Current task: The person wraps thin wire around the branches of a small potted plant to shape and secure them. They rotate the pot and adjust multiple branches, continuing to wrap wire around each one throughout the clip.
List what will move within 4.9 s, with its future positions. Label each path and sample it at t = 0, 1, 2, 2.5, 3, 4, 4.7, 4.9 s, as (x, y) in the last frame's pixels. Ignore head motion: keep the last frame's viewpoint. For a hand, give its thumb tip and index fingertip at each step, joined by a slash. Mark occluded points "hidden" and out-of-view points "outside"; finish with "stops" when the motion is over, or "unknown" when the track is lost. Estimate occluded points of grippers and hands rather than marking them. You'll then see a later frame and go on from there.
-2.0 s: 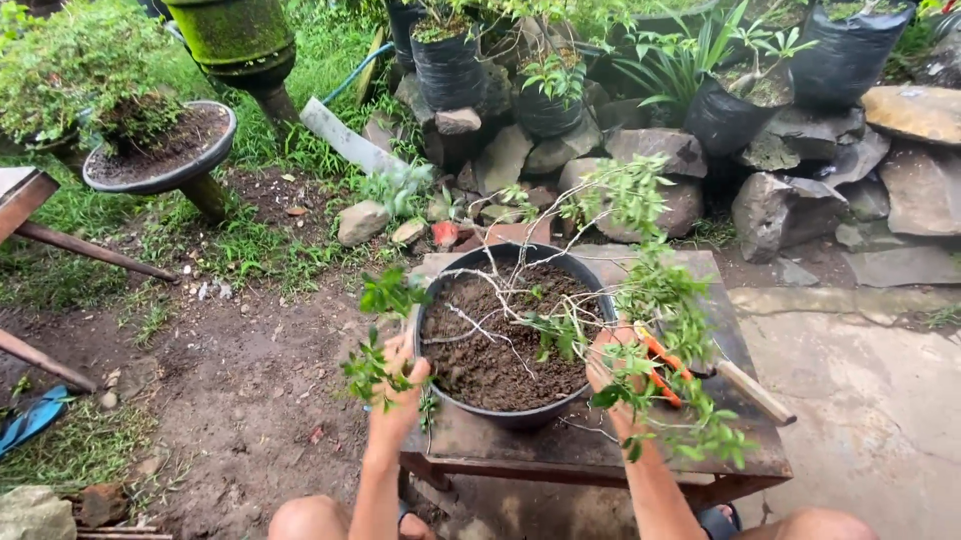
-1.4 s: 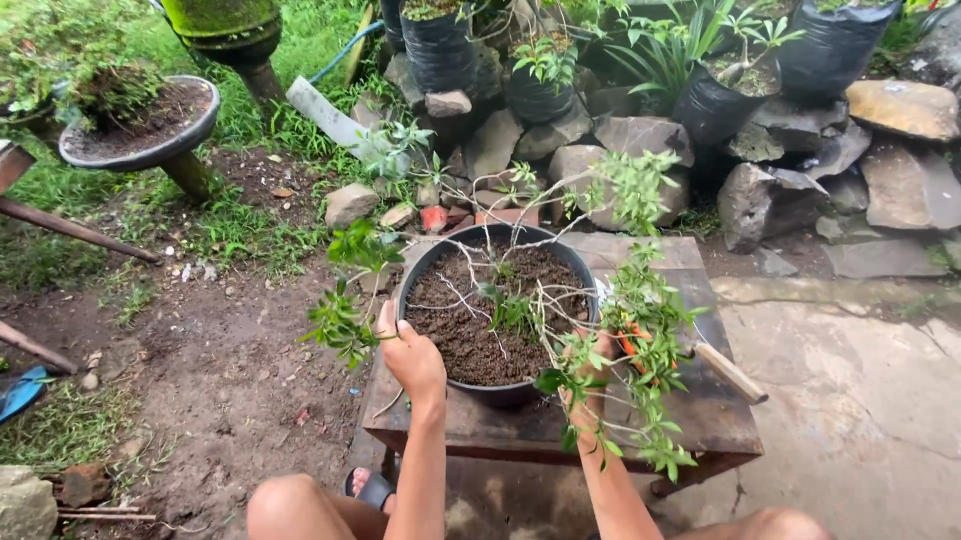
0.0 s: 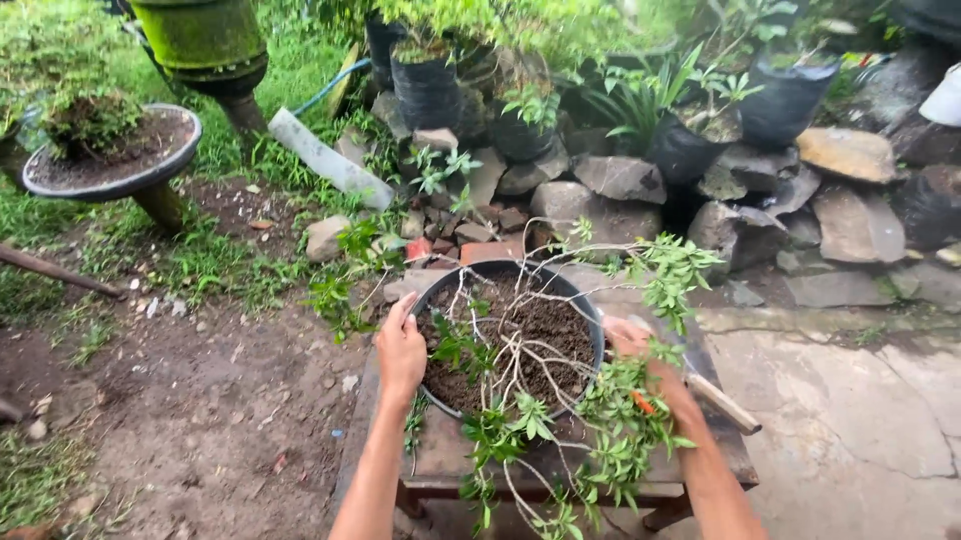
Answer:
left hand: (409, 315)/(416, 289) (419, 305)/(431, 275) (421, 300)/(434, 279) (414, 302)/(429, 280) stops
right hand: (632, 325)/(617, 329) (668, 393)/(659, 395) (491, 199)/(493, 216) (495, 190)/(508, 189) (497, 228)/(492, 218) (496, 213)/(488, 210) (484, 194)/(492, 216) (482, 200)/(490, 218)

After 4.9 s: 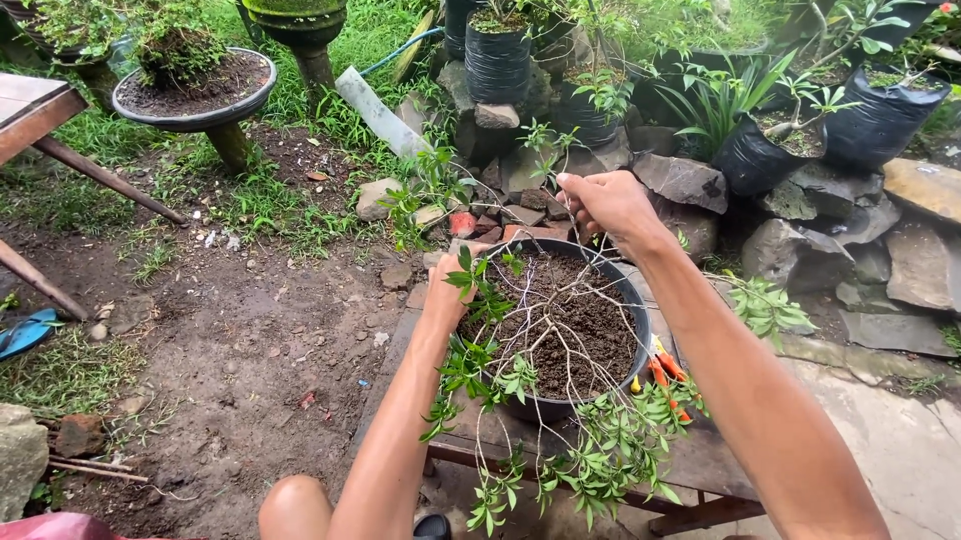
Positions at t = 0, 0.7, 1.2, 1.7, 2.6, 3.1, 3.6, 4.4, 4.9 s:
left hand: (467, 272)/(487, 251) (468, 275)/(488, 252) (467, 275)/(488, 254) (467, 267)/(491, 246) (499, 264)/(484, 260) (528, 296)/(516, 292) (523, 306)/(517, 304) (491, 267)/(495, 271) (494, 265)/(495, 271)
right hand: (560, 179)/(563, 199) (565, 188)/(568, 202) (576, 181)/(576, 194) (765, 332)/(782, 314) (619, 295)/(629, 284) stops

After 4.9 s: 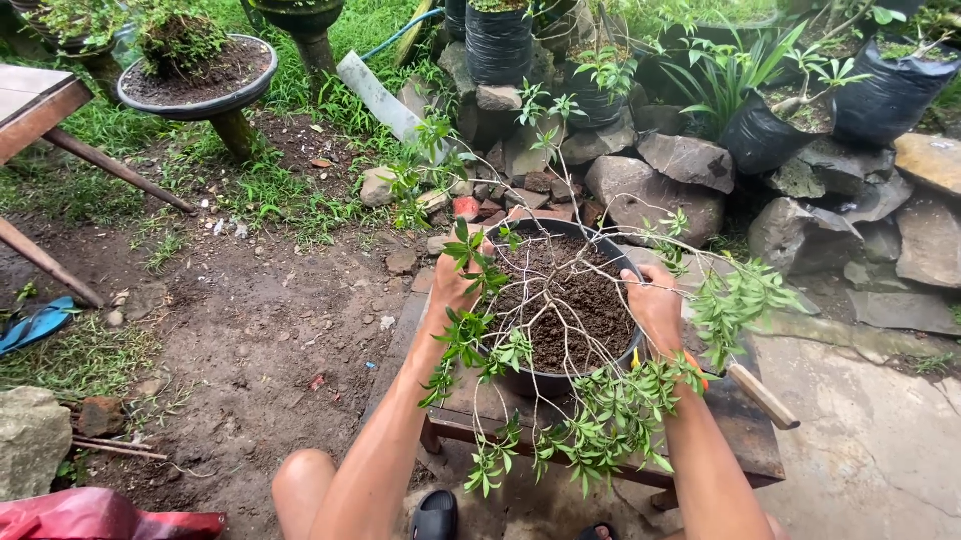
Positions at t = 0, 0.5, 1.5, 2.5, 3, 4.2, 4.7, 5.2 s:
left hand: (493, 244)/(494, 251) (490, 303)/(488, 304) (510, 274)/(523, 281) (498, 279)/(490, 264) (489, 267)/(489, 267) (518, 252)/(522, 258) (526, 254)/(525, 250) (551, 276)/(546, 271)
right hand: (622, 274)/(626, 271) (624, 275)/(629, 272) (626, 277)/(633, 275) (752, 387)/(764, 380) (629, 331)/(623, 311) (567, 316)/(553, 319) (560, 318)/(550, 310) (562, 319)/(554, 305)

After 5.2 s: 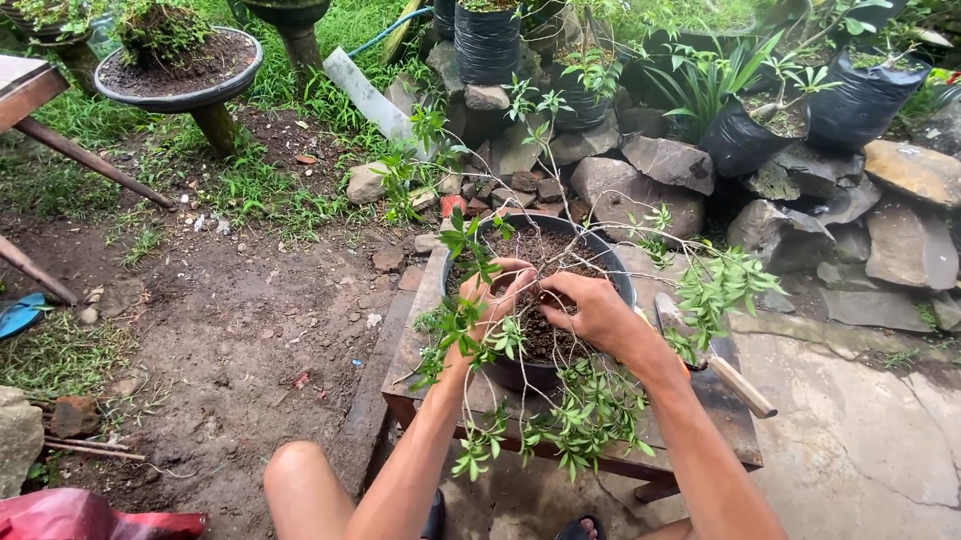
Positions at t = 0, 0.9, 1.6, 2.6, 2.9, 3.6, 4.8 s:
left hand: (534, 266)/(529, 262) (529, 266)/(530, 264) (535, 275)/(535, 272) (539, 275)/(534, 273) (553, 286)/(549, 280) (545, 286)/(543, 287) (549, 286)/(543, 297)
right hand: (544, 308)/(536, 295) (551, 299)/(535, 293) (549, 295)/(547, 284) (551, 296)/(541, 286) (555, 294)/(550, 279) (557, 293)/(542, 266) (559, 298)/(538, 264)

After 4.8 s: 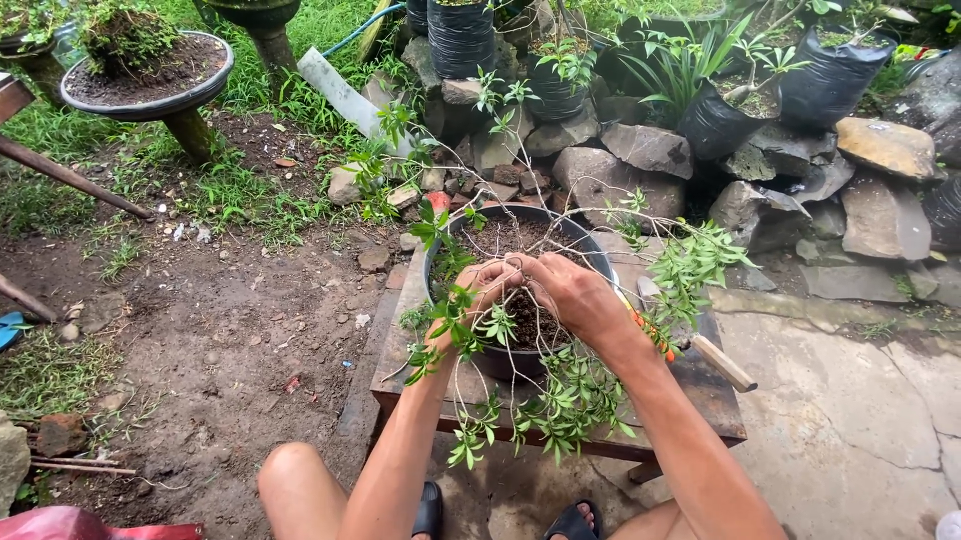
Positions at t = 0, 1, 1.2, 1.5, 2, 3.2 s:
right hand: (537, 287)/(514, 254) (533, 285)/(542, 282) (531, 286)/(545, 284) (529, 282)/(540, 280) (526, 281)/(536, 278) (542, 297)/(536, 293)

